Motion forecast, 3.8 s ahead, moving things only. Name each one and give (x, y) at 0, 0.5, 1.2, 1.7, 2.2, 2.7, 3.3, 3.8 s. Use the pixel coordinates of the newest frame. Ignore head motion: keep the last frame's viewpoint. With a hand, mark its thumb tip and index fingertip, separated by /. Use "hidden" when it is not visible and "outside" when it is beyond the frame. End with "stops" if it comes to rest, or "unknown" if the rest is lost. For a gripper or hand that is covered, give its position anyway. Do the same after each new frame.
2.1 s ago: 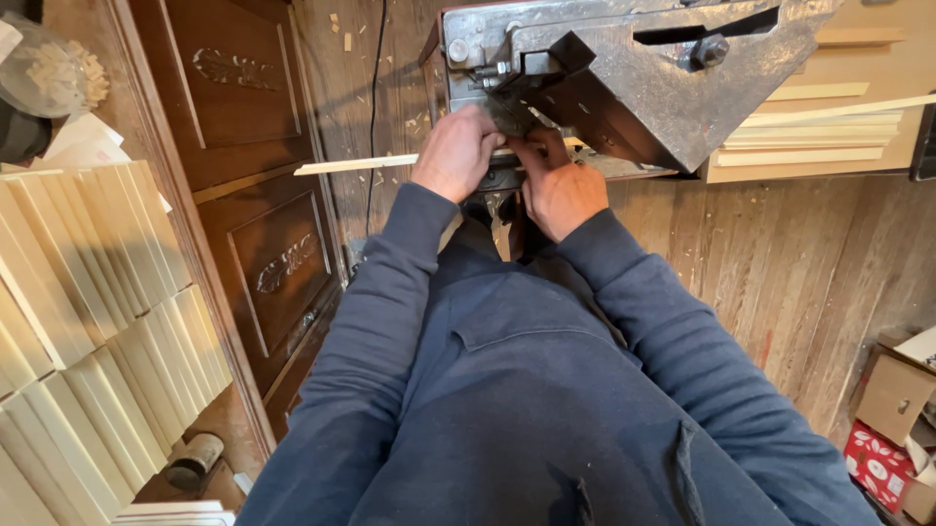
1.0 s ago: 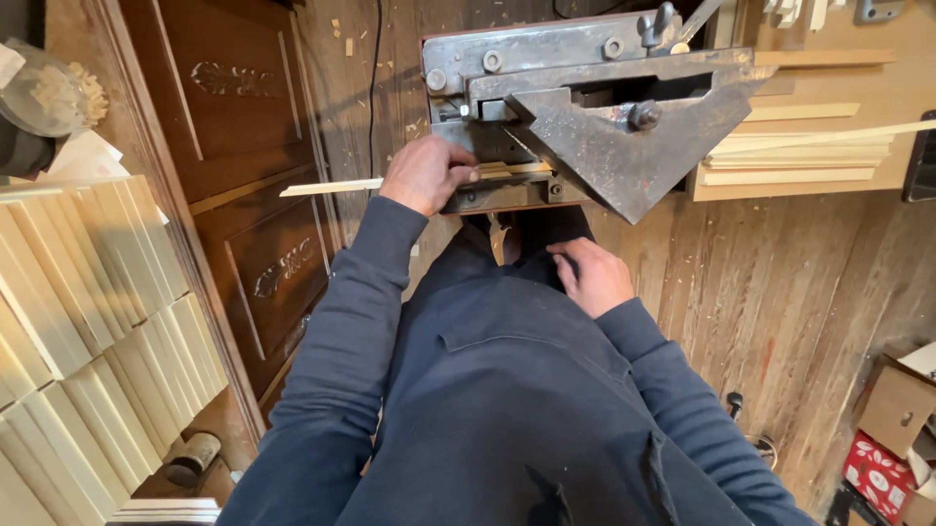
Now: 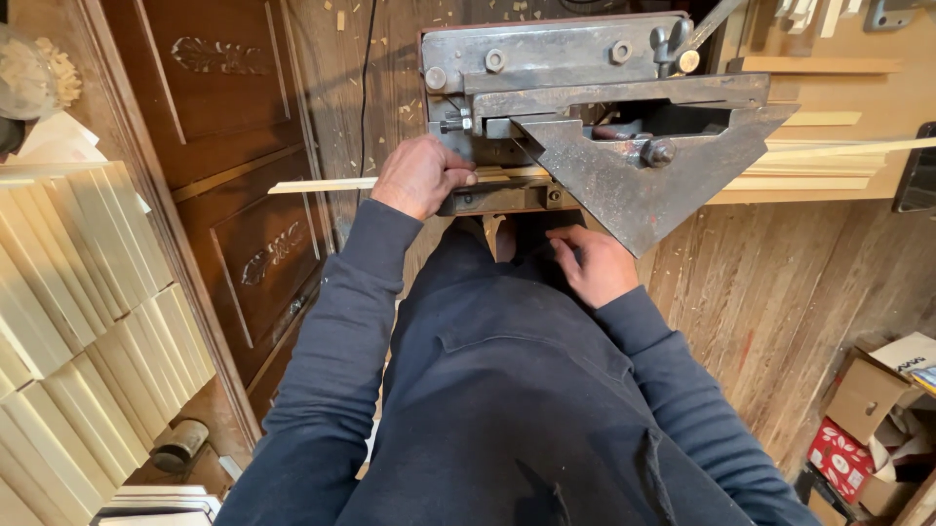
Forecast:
long thin pale wooden strips: (524, 174) (526, 172) (525, 176) (518, 174) (515, 174) (729, 153) (717, 154) (739, 156)
small pale wooden block: hidden hidden hidden (708, 184) hidden hidden (693, 210) hidden
left hand: (474, 178)/(468, 166) (473, 176)/(471, 165) (469, 179)/(467, 167) (496, 173)/(497, 167) (503, 171)/(504, 159) (504, 172)/(494, 151) (499, 168)/(496, 148) (501, 175)/(497, 144)
right hand: (557, 245)/(556, 236) (545, 237)/(542, 225) (742, 157)/(710, 173) (746, 144)/(723, 160) (691, 156)/(687, 160) (708, 142)/(688, 162) (692, 223)/(696, 202) (674, 163)/(669, 140)

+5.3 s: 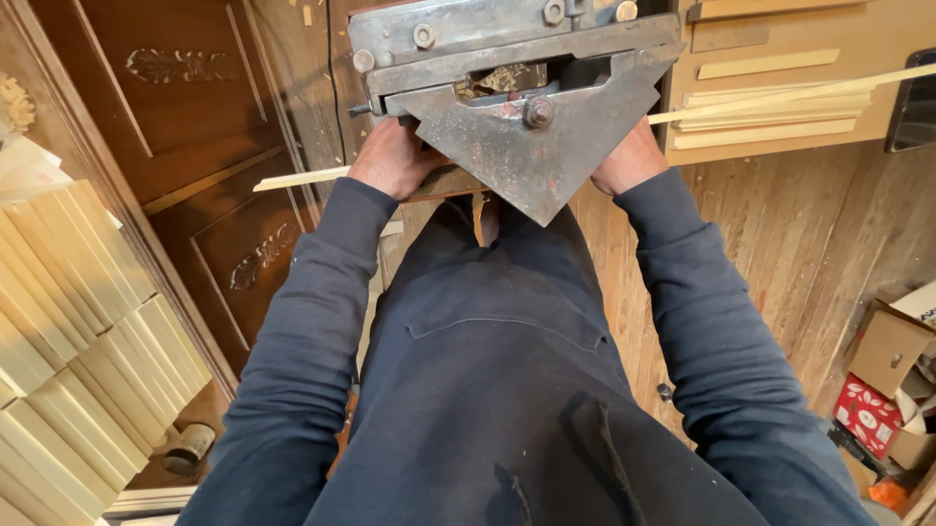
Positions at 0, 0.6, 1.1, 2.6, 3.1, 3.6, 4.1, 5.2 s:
long thin pale wooden strips: (661, 118) (660, 120) (657, 119) (469, 149) (460, 149) (656, 107) stops
left hand: (452, 156)/(444, 124) (451, 156)/(441, 127) (448, 156)/(442, 131) (443, 150)/(442, 138) (446, 148)/(441, 134) (442, 153)/(429, 140) (450, 150)/(449, 138) (450, 150)/(450, 138)

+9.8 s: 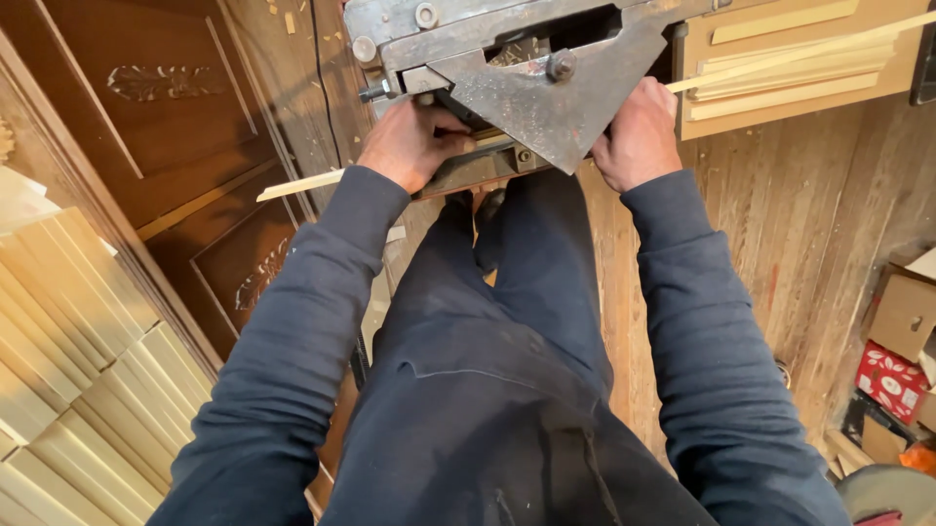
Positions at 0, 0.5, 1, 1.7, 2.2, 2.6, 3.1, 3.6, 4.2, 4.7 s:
long thin pale wooden strips: (679, 86) (684, 89) (676, 92) (674, 94) (673, 92) (684, 90) (679, 68) (667, 94) (680, 104) (738, 77)
left hand: (470, 143)/(462, 132) (468, 144)/(463, 130) (468, 146)/(462, 132) (462, 138)/(465, 134) (464, 138)/(462, 130) (439, 136)/(433, 137) (463, 122)/(444, 128) (460, 136)/(465, 129) (459, 142)/(467, 135) (463, 152)/(456, 138)
right hand: (589, 122)/(589, 98) (580, 126)/(577, 98) (577, 125)/(580, 97) (574, 130)/(578, 95) (574, 130)/(580, 94) (592, 145)/(606, 91) (585, 126)/(594, 103) (585, 139)/(577, 101) (590, 139)/(584, 104) (627, 107)/(627, 77)

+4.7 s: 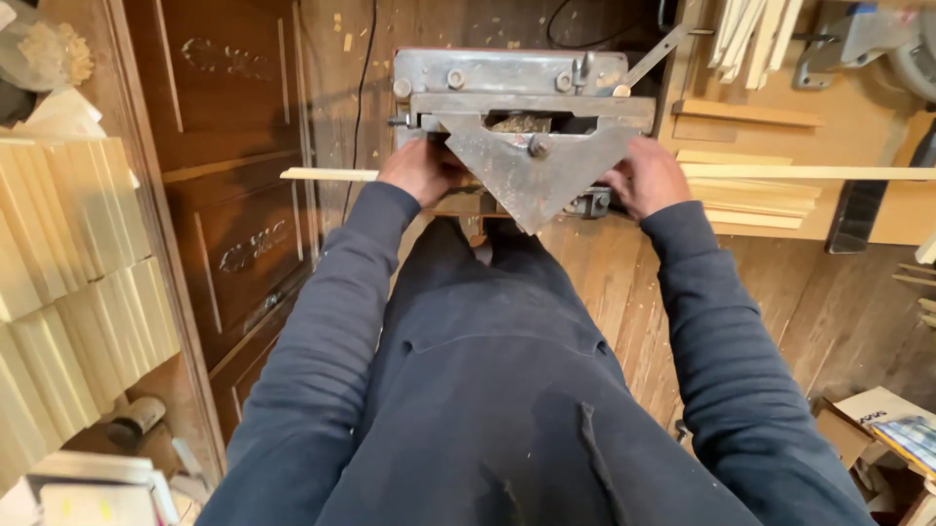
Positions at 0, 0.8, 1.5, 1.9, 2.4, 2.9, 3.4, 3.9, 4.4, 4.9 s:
long thin pale wooden strips: (690, 171) (634, 171) (646, 168) (644, 168) (634, 169) (631, 169) (640, 170) (518, 185) (448, 187) (421, 198)
small pale wooden block: hidden hidden hidden hidden hidden (509, 275) (476, 258) (466, 226) (461, 228) (444, 219)
left hand: (464, 178)/(461, 165) (464, 179)/(465, 169) (465, 181)/(466, 171) (470, 181)/(465, 160) (469, 182)/(465, 155) (468, 179)/(461, 159) (467, 180)/(464, 170) (470, 173)/(461, 163) (259, 176)/(250, 164) (297, 188)/(290, 174)
right hand: (604, 175)/(607, 151) (541, 216)/(536, 206) (535, 193)/(514, 199) (531, 194)/(513, 199) (520, 221)/(509, 218) (496, 249)/(490, 231) (467, 238)/(467, 206) (460, 214)/(473, 173) (456, 219)/(462, 183) (445, 226)/(444, 190)

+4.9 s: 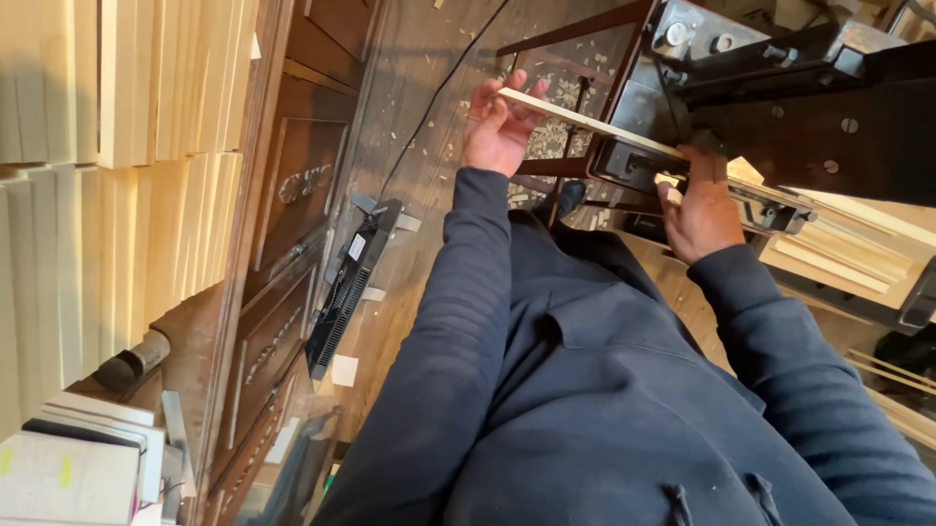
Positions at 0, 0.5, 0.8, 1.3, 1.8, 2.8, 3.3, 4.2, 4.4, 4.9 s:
long thin pale wooden strips: (665, 150) (664, 149) (666, 148) (689, 151) (736, 148) (587, 86) (595, 88) (688, 125) stops
small pale wooden block: (667, 181) (663, 180) (665, 177) (689, 180) (670, 193) (687, 179) (676, 175) stops
left hand: (499, 106)/(496, 87) (501, 103)/(498, 90) (499, 98)/(498, 87) (468, 48)/(495, 30) (690, 126)/(680, 121) (673, 133)/(668, 127) (687, 125)/(689, 122) (677, 111)/(632, 102) (663, 117)/(616, 121) (674, 116)/(627, 122)
right hand: (665, 189)/(683, 149) (661, 188)/(681, 147) (662, 187)/(683, 145) (682, 197)/(711, 148) (675, 182)/(707, 131) (683, 168)/(729, 117) (677, 163)/(719, 119) (690, 156)/(725, 112) (686, 159)/(713, 120) (685, 161)/(708, 126)

